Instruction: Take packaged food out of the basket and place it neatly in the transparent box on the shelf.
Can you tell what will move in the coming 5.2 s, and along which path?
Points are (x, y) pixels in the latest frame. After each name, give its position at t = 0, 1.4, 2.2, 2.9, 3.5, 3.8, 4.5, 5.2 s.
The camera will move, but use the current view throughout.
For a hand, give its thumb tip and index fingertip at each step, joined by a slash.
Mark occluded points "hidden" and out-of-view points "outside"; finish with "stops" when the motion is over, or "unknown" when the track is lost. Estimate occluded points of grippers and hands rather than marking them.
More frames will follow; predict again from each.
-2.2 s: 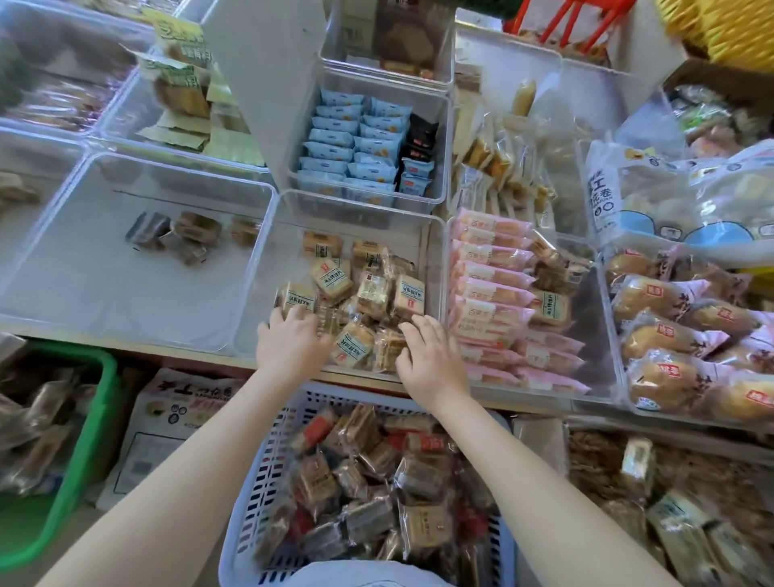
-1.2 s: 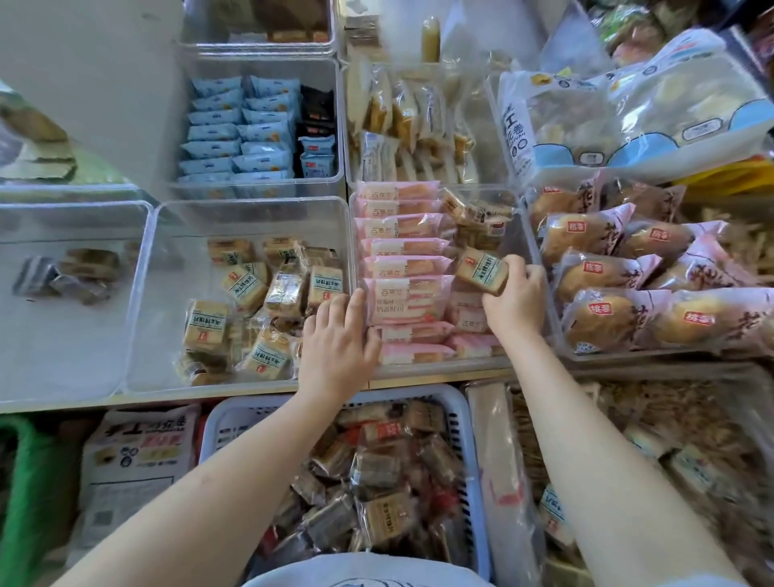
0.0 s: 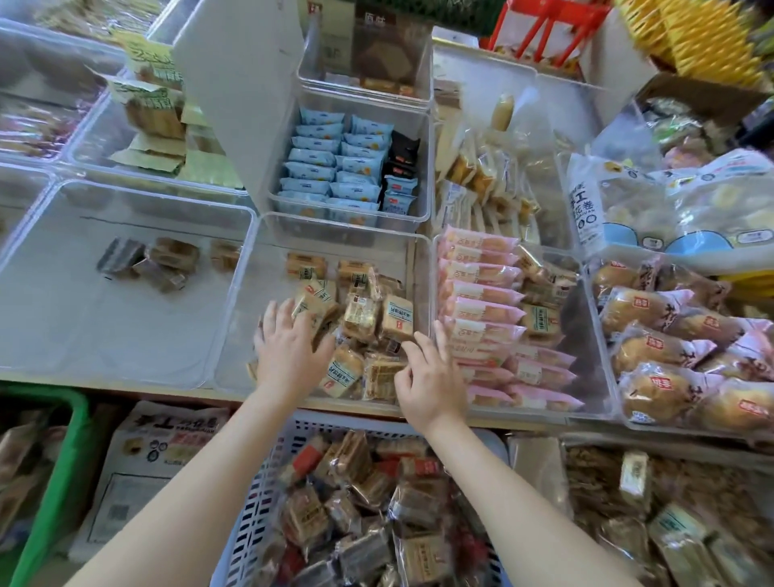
wrapped square cake with green label: (543, 292) (468, 355) (288, 361) stops
wrapped square cake with green label: (541, 321) (541, 321) (541, 321) (562, 312) (394, 350) (324, 299) (334, 299) (334, 299)
wrapped square cake with green label: hidden (548, 295) (548, 295) (548, 295) (548, 295) (548, 295) (541, 295) (462, 327)
left hand: (327, 332)/(311, 316) (472, 379)/(454, 321) (452, 351)/(426, 309) (458, 356)/(433, 310) (394, 373)/(382, 326) (355, 326)/(330, 292) (464, 362)/(439, 315) (466, 325)/(457, 308)
right hand: (408, 364)/(405, 346) (488, 369)/(485, 341) (514, 343)/(515, 319) (554, 334)/(582, 316) (419, 371)/(405, 321) (435, 366)/(431, 337) (553, 312)/(569, 287) (486, 349)/(492, 319)

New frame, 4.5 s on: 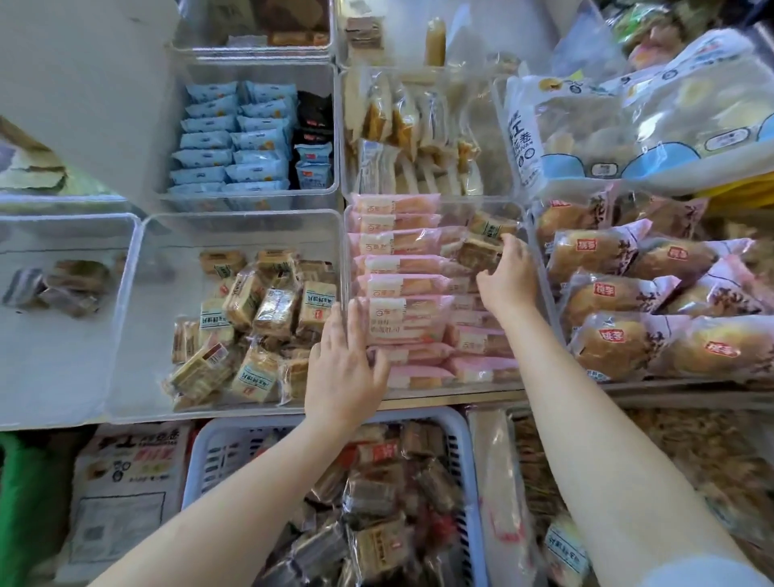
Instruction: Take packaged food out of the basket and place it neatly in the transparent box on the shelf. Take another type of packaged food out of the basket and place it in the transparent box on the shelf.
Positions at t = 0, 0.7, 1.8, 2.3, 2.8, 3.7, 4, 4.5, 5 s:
wrapped square cake with green label: (479, 252) (369, 310) (265, 272) stops
wrapped square cake with green label: (490, 226) (490, 226) (481, 233) (494, 282) (217, 381) (171, 331) stops
wrapped square cake with green label: hidden hidden (566, 555) (566, 555) (566, 555) (566, 555) (575, 540) (553, 565) (335, 493)
left hand: (380, 346)/(347, 298) (337, 315)/(341, 293) (380, 343)/(343, 296) (380, 341)/(345, 297) (204, 397)/(187, 371) (312, 515)/(318, 509) (443, 567)/(442, 554) outside/(506, 579) (332, 537)/(316, 521)
right hand: (489, 269)/(506, 238) (375, 335)/(376, 301) (496, 249)/(506, 212) (493, 294)/(508, 284) (296, 413)/(299, 359) (417, 520)/(417, 501) (568, 554)/(602, 529) (563, 563)/(572, 536) (352, 520)/(352, 486)

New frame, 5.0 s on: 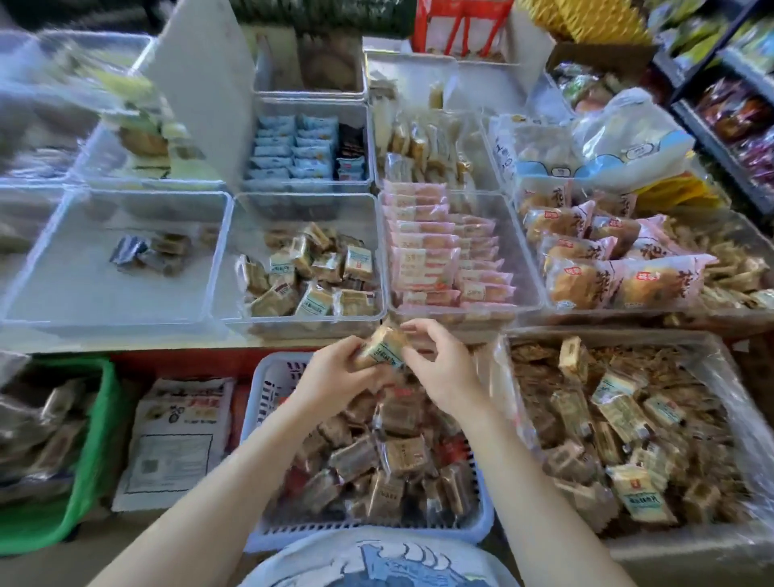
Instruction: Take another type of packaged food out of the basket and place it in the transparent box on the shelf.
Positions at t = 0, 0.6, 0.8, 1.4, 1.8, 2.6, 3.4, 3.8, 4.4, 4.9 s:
wrapped square cake with green label: (383, 349) (282, 303) (276, 303) stops
wrapped square cake with green label: (572, 413) (572, 413) (572, 413) (572, 413) (567, 399) (305, 313) (290, 268) stops
wrapped square cake with green label: hidden hidden hidden hidden hidden (555, 450) (555, 450) (561, 455) (569, 461) (537, 392)
left hand: (385, 366)/(373, 359) (286, 313)/(284, 304) (281, 323)/(281, 307) (494, 406)/(492, 407) (525, 400)/(525, 401) (296, 320)/(289, 312) (308, 315)/(307, 311) (453, 412)/(455, 410) (523, 428)/(520, 412) (500, 396)/(486, 362)
right hand: (401, 345)/(399, 326) (336, 347)/(333, 300) (334, 335)/(335, 298) (558, 427)/(572, 408) (563, 412)/(583, 400) (357, 322)/(365, 290) (352, 335)/(361, 298) (533, 420)/(532, 412) (596, 473)/(569, 428) (556, 402)/(560, 389)

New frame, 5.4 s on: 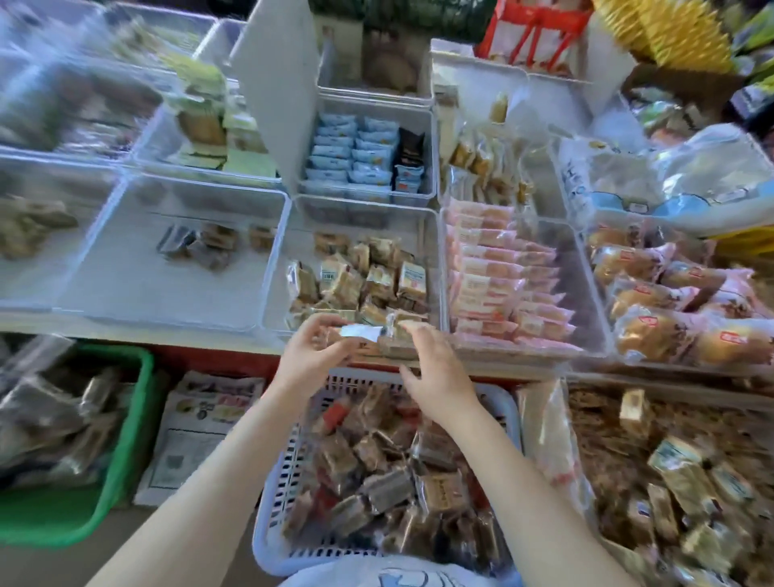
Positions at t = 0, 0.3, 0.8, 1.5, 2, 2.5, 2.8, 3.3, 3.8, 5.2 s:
wrapped square cake with green label: (359, 340) (334, 317) (326, 300) (295, 302) stops
small white paper slip: (360, 332) (365, 308) (409, 329) (624, 485) (628, 490) stops
wrapped square cake with green label: (691, 487) (691, 487) (691, 487) (691, 487) (682, 485) (560, 431) (417, 385) (353, 278) (374, 298) (371, 306)
wrapped square cake with green label: hidden hidden hidden (621, 563) (621, 563) (621, 563) (621, 563) (621, 563) (621, 563) (539, 410)
left hand: (360, 342)/(350, 328) (348, 326)/(347, 303) (328, 315)/(321, 298) (550, 467)/(549, 466) (615, 489)/(613, 491) (560, 421)/(551, 418) (419, 384)/(422, 378) (353, 298)/(346, 287) (399, 342)/(398, 327) (540, 401)/(532, 396)
right hand: (401, 362)/(400, 318) (362, 323)/(356, 310) (433, 312)/(426, 314) (649, 510)/(663, 499) (685, 503)/(712, 500) (564, 452)/(572, 423) (449, 385)/(452, 361) (419, 379)/(426, 329) (453, 388)/(454, 355) (539, 427)/(547, 381)

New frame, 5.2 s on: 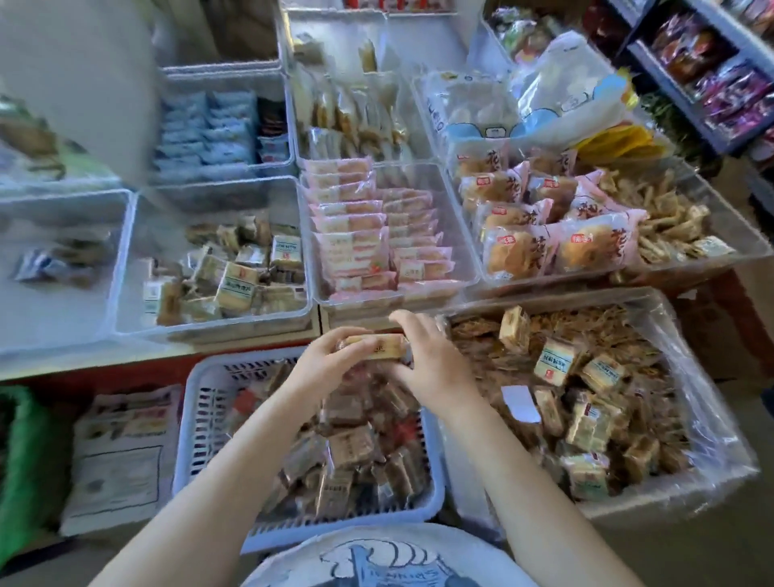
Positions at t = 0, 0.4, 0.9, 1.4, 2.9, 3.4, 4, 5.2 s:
wrapped square cake with green label: (375, 346) (152, 256) (173, 256) (167, 259) hidden hidden hidden hidden
wrapped square cake with green label: (585, 474) (585, 474) (585, 474) (585, 474) (478, 361) (234, 296) (224, 285) hidden
wrapped square cake with green label: (593, 424) (593, 424) (593, 424) (593, 424) (593, 424) (593, 424) (593, 424) (555, 382)
left hand: (376, 337)/(375, 334) (165, 270)/(152, 260) (180, 262)/(177, 256) (320, 335)/(328, 335) (477, 345)/(473, 334) (209, 293)/(204, 282) (260, 279)/(258, 276) (518, 388)/(519, 354)
right hand: (388, 362)/(388, 317) (251, 286)/(263, 254) (247, 281)/(261, 271) (379, 342)/(375, 340) (504, 342)/(470, 353) (284, 303)/(296, 284) (293, 324)/(291, 285) (554, 391)/(565, 365)

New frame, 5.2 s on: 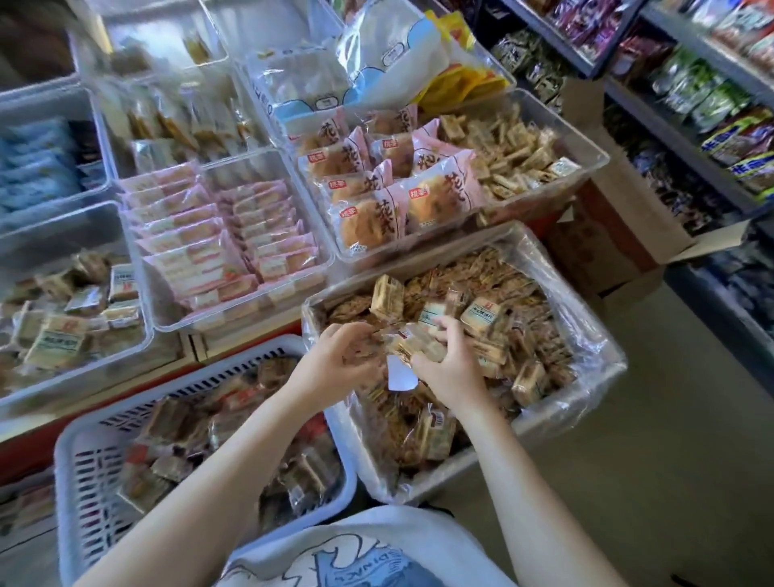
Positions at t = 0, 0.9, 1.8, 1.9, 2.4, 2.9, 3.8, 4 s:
wrapped square cake with green label: (421, 344) outside (3, 359) (3, 359) (3, 359) (3, 359) hidden hidden
wrapped square cake with green label: (435, 315) (435, 315) (435, 315) (435, 315) (427, 342) (273, 333) (24, 337) (0, 341)
left hand: (377, 362)/(375, 327) outside (255, 380)/(264, 374) (306, 377)/(311, 372) (375, 358)/(377, 352) (267, 329)/(261, 317) (15, 340)/(1, 321) outside
right hand: (412, 354)/(425, 324) (133, 388)/(126, 336) (348, 366)/(348, 346) (404, 358)/(407, 341) (427, 340)/(439, 331) (281, 329)/(278, 308) (93, 353)/(110, 317) (92, 353)/(109, 316)

